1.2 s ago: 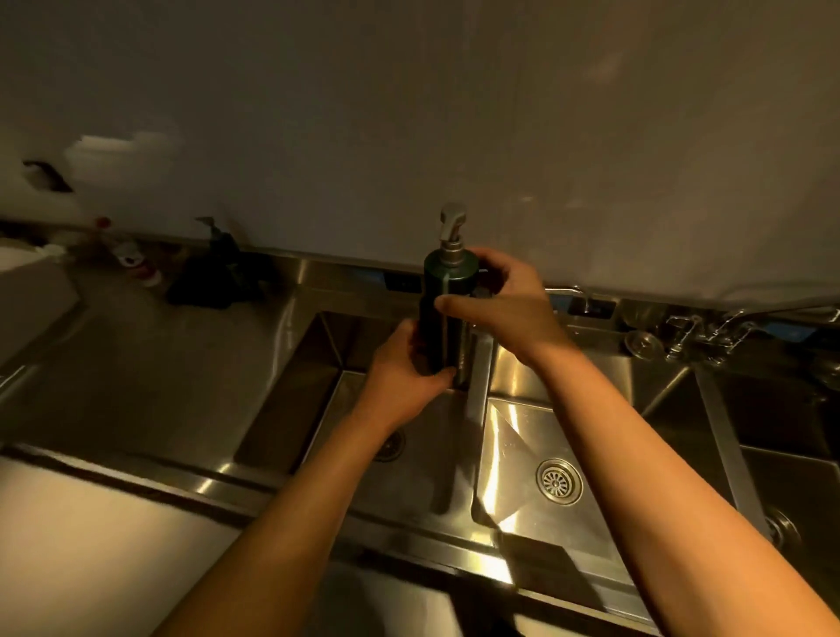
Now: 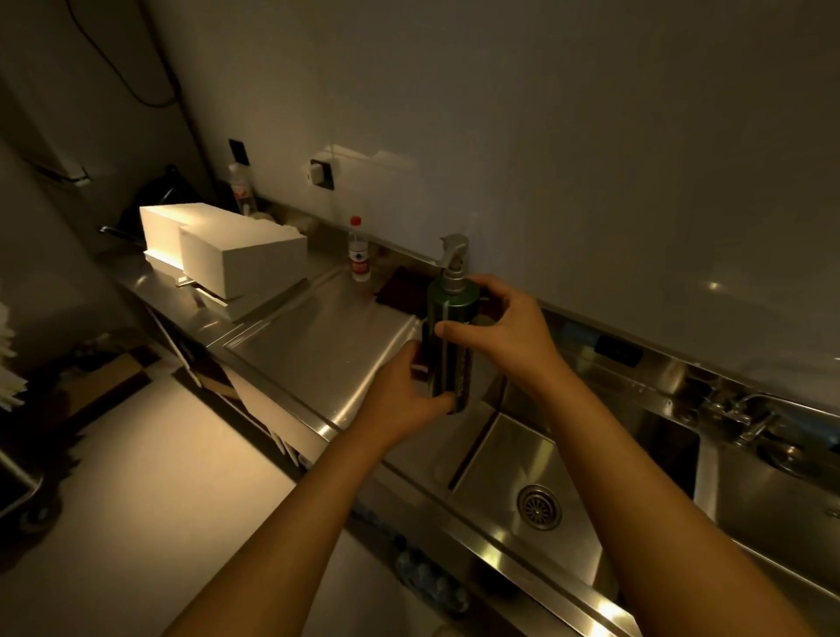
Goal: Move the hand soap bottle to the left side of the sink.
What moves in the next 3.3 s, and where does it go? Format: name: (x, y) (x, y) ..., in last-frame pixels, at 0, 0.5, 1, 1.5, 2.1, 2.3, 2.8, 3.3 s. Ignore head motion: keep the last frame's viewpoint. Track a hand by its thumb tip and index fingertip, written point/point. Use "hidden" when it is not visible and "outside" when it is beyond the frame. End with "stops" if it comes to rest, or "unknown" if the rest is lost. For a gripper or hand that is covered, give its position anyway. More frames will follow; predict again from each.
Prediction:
dark green pump soap bottle: (451, 331) (483, 273) (494, 272) (477, 277) (472, 286) (473, 288) (473, 285) (468, 275)
left hand: (458, 393)/(438, 348) (490, 315)/(473, 277) (491, 311)/(491, 273) (467, 312)/(470, 289) (467, 312)/(460, 294) (463, 314)/(457, 303) (460, 315)/(458, 308) (454, 311)/(453, 306)
right hand: (443, 329)/(456, 284) (473, 260)/(495, 234) (488, 268)/(507, 240) (465, 266)/(489, 251) (466, 278)/(483, 264) (467, 280)/(486, 265) (467, 282)/(482, 268) (467, 279)/(487, 262)

